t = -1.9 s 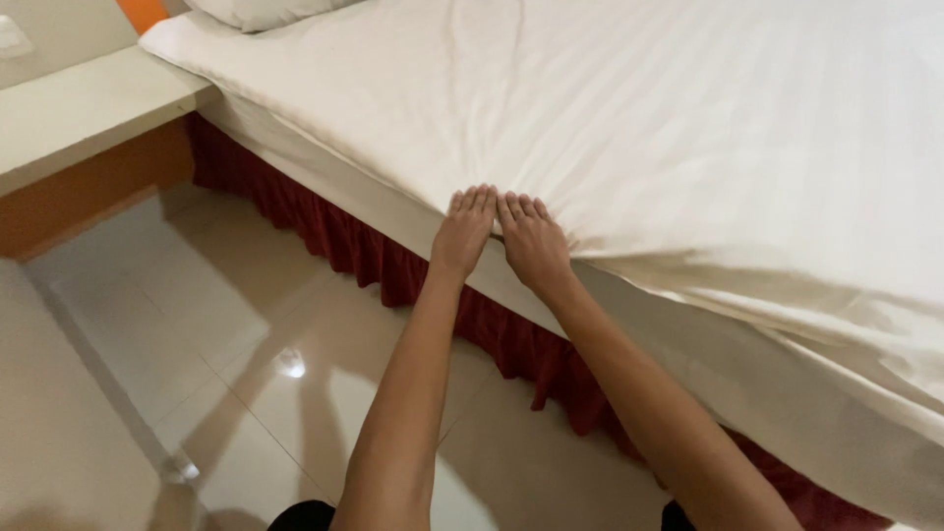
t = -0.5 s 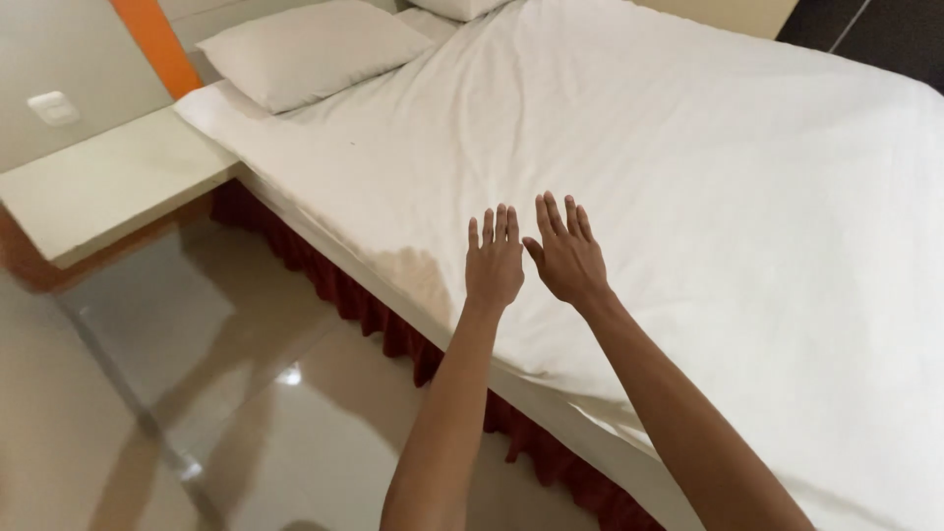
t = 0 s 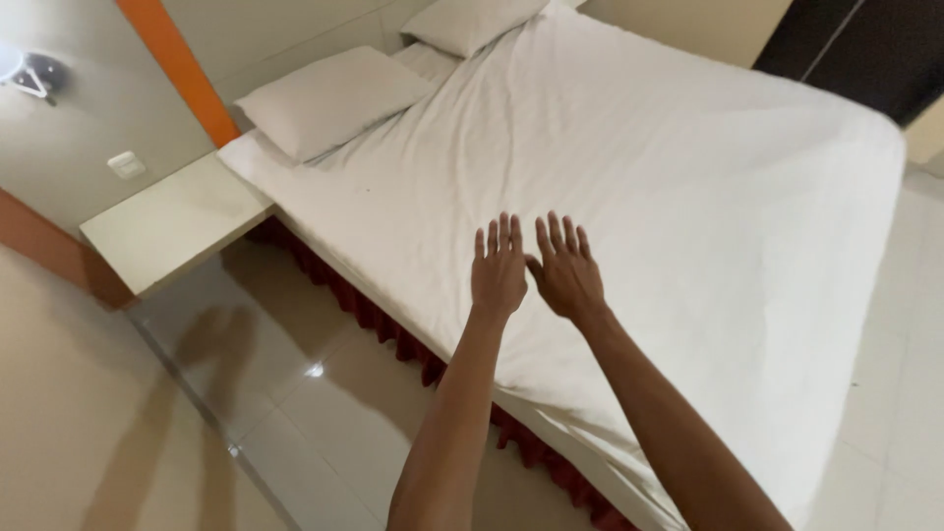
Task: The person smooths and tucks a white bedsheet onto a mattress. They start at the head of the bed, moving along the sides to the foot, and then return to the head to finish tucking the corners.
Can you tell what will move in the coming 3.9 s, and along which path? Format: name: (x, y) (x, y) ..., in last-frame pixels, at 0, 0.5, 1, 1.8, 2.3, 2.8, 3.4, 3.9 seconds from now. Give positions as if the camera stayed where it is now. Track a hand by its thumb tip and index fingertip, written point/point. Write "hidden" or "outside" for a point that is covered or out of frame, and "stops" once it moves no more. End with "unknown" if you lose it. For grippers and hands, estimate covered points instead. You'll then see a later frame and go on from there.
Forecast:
white striped bedsheet: (605, 221) (605, 221) (605, 221) (605, 221) (627, 257) (622, 227) (623, 231) (622, 237)
left hand: (518, 260)/(513, 218) (548, 298)/(550, 246) (585, 389)/(595, 339) (596, 441)/(601, 402) (580, 392)/(593, 364) (574, 356)/(584, 330) (577, 363)/(580, 342) (584, 378)/(583, 353)
right hand: (529, 256)/(545, 218) (579, 292)/(594, 249) (635, 383)/(651, 335) (614, 451)/(631, 405) (598, 428)/(620, 386) (605, 367)/(601, 341) (606, 379)/(595, 354) (597, 385)/(595, 360)

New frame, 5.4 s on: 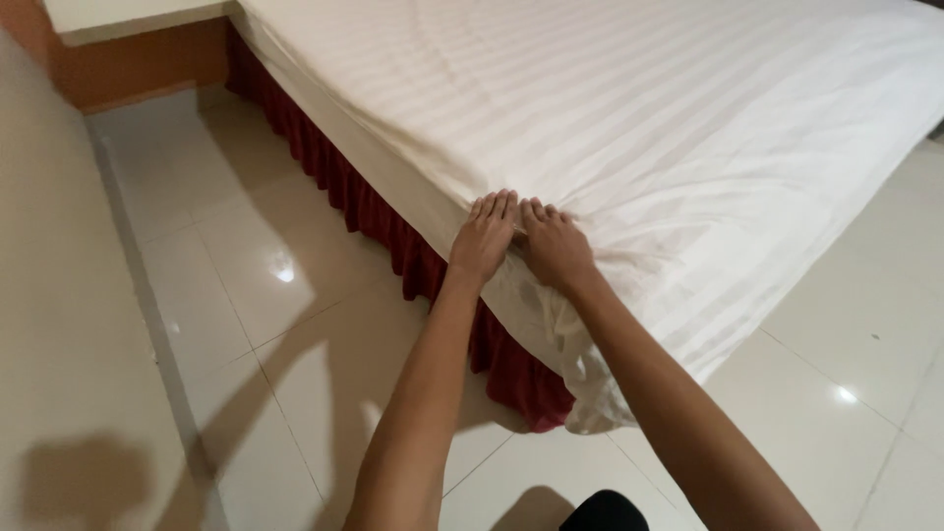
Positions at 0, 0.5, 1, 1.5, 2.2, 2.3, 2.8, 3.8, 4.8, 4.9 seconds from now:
white striped bedsheet: (597, 103) (587, 93) (558, 90) (504, 86) (520, 82) (519, 83) (525, 82) (509, 117) (526, 140) (524, 141)
left hand: (499, 228)/(511, 192) (480, 225)/(497, 178) (476, 216)/(495, 177) (475, 225)/(494, 188) (476, 200)/(490, 162) (475, 202)/(490, 161) (483, 200)/(488, 170) (464, 239)/(475, 201) (479, 234)/(500, 206) (478, 252)/(498, 226)
right hand: (521, 235)/(527, 198) (514, 194)/(528, 157) (496, 209)/(506, 163) (471, 270)/(499, 197) (493, 243)/(520, 174) (515, 229)/(521, 170) (505, 221)/(511, 172) (477, 255)/(482, 202) (502, 249)/(510, 208) (498, 265)/(504, 232)

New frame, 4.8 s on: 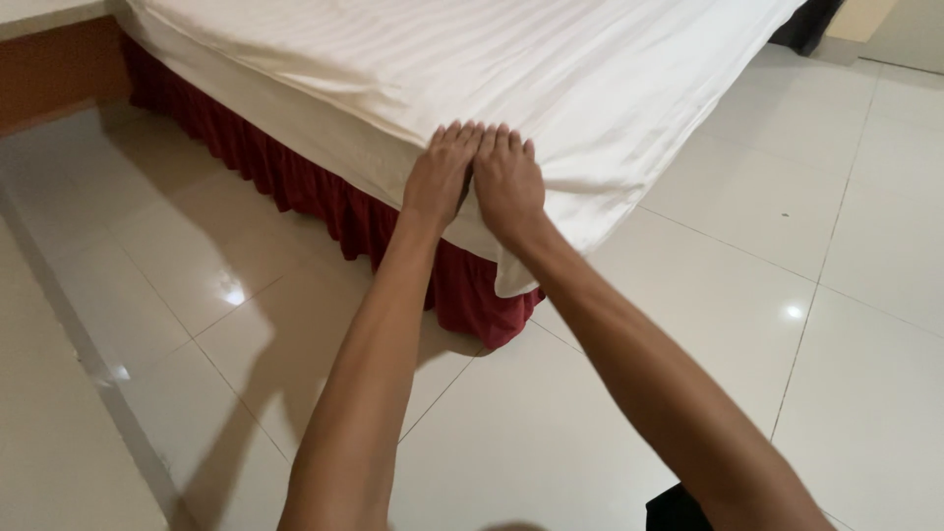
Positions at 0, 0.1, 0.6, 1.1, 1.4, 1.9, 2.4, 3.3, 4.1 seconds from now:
white striped bedsheet: (494, 56) (493, 56) (481, 58) (480, 71) (479, 68) (478, 65) (478, 41) (491, 17) (490, 21)
left hand: (461, 161)/(480, 125) (462, 183)/(480, 149) (458, 172)/(475, 124) (482, 205)/(501, 128) (478, 159)/(499, 116) (475, 182)/(496, 141) (487, 196)/(484, 140) (488, 187)/(495, 141) (475, 192)/(483, 143)
right hand: (490, 171)/(493, 123) (488, 191)/(489, 152) (465, 204)/(491, 126) (534, 188)/(520, 127) (542, 162)/(512, 115) (533, 199)/(505, 148) (498, 214)/(483, 140) (524, 199)/(522, 142) (488, 228)/(499, 148)

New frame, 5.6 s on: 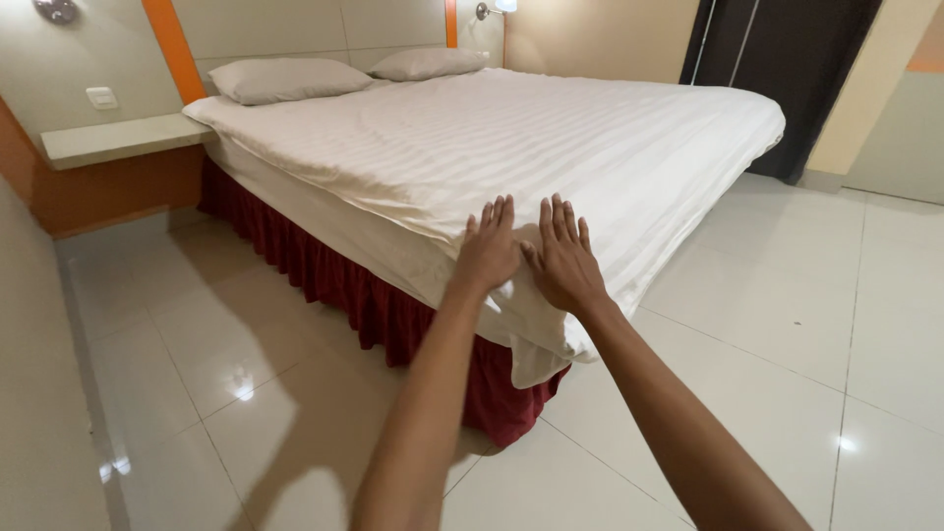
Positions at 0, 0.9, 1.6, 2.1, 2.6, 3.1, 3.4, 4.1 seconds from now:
white striped bedsheet: (501, 145) (499, 130) (496, 138) (483, 137) (483, 81) outside (497, 85) (497, 85)
left hand: (519, 239)/(506, 196) (512, 204)/(499, 176) (503, 226)/(493, 199) (489, 173)/(477, 161) (499, 164)/(487, 149) (547, 266)/(525, 230) (583, 160)/(545, 151) outside
right hand: (522, 243)/(544, 202) (531, 202)/(547, 167) (514, 222)/(529, 193) (513, 160)/(522, 140) (505, 157)/(520, 142) (542, 257)/(545, 232) (614, 117)/(616, 106) outside

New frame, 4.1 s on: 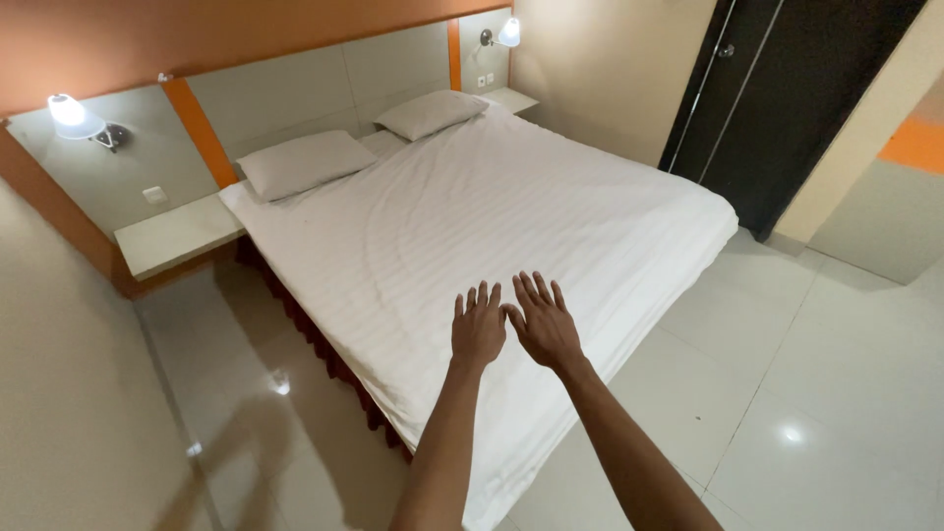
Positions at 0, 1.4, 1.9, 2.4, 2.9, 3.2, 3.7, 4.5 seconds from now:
white striped bedsheet: (479, 243) (479, 243) (479, 243) (479, 243) (470, 262) (473, 266) (476, 255) (479, 253)
left hand: (504, 310)/(494, 284) (576, 230)/(558, 212) (591, 255)/(571, 243) (580, 308)/(555, 294) (566, 297)/(541, 279) stops
right hand: (506, 307)/(518, 277) (600, 221)/(595, 202) (621, 239)/(611, 221) (592, 288)/(581, 263) (563, 296)/(553, 270) (568, 304)/(551, 275) (569, 304)/(555, 278) (563, 295)/(552, 282)

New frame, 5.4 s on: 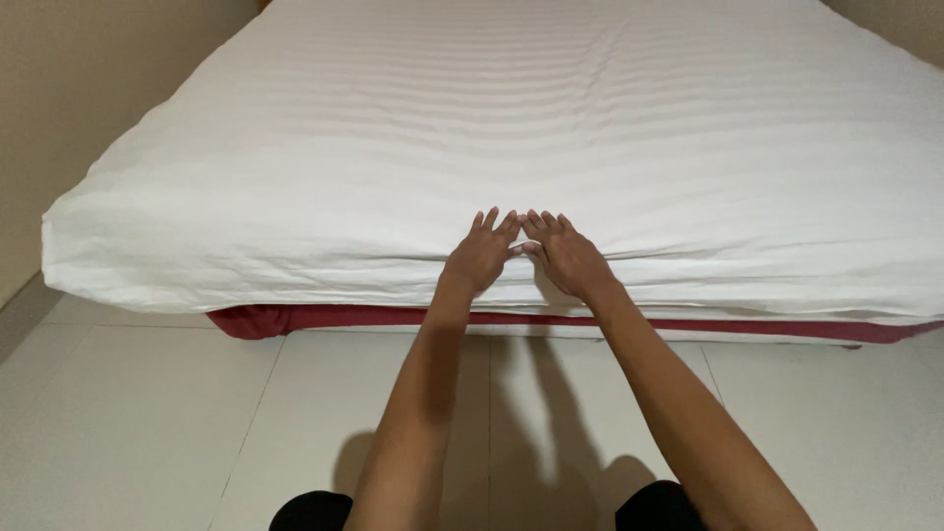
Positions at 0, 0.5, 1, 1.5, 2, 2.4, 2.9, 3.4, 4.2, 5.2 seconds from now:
white striped bedsheet: (524, 133) (501, 136) (500, 141) (491, 143) (528, 140) (533, 136) (515, 123) (492, 129) (473, 116) (453, 94)
left hand: (523, 251)/(520, 218) (499, 233)/(484, 194) (423, 256)/(445, 216) (446, 262)/(434, 206) (427, 286)/(411, 209) (428, 281)/(410, 204) (400, 252)/(411, 216) (321, 279)/(302, 202) (278, 236)/(282, 200) (213, 200)/(226, 162)
right hand: (524, 247)/(526, 214) (509, 223)/(517, 184) (486, 271)/(479, 216) (457, 260)/(472, 201) (424, 276)/(445, 210) (411, 270)/(432, 203) (420, 253)/(408, 213) (325, 270)/(348, 205) (314, 235)/(312, 199) (265, 204)/(252, 163)

